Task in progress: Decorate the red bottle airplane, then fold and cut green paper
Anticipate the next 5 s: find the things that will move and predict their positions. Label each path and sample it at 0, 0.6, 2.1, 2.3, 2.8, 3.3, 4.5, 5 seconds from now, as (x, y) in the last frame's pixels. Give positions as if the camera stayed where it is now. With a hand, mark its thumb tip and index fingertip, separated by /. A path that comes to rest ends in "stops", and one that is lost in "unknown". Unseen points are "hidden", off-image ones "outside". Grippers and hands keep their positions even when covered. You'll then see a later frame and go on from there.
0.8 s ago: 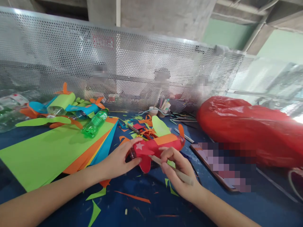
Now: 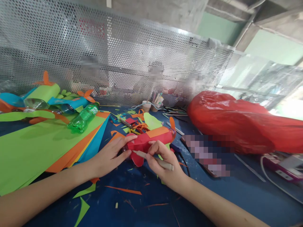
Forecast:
silver marker pen: (154, 160) (160, 156) (156, 157) (157, 157) (160, 160) (156, 161) (157, 154) (157, 154)
right hand: (147, 154)/(152, 159) (152, 148)/(159, 155) (148, 151)/(154, 156) (150, 151)/(156, 156) (154, 152)/(160, 157) (149, 155)/(155, 158) (149, 147)/(156, 153) (149, 147)/(156, 152)

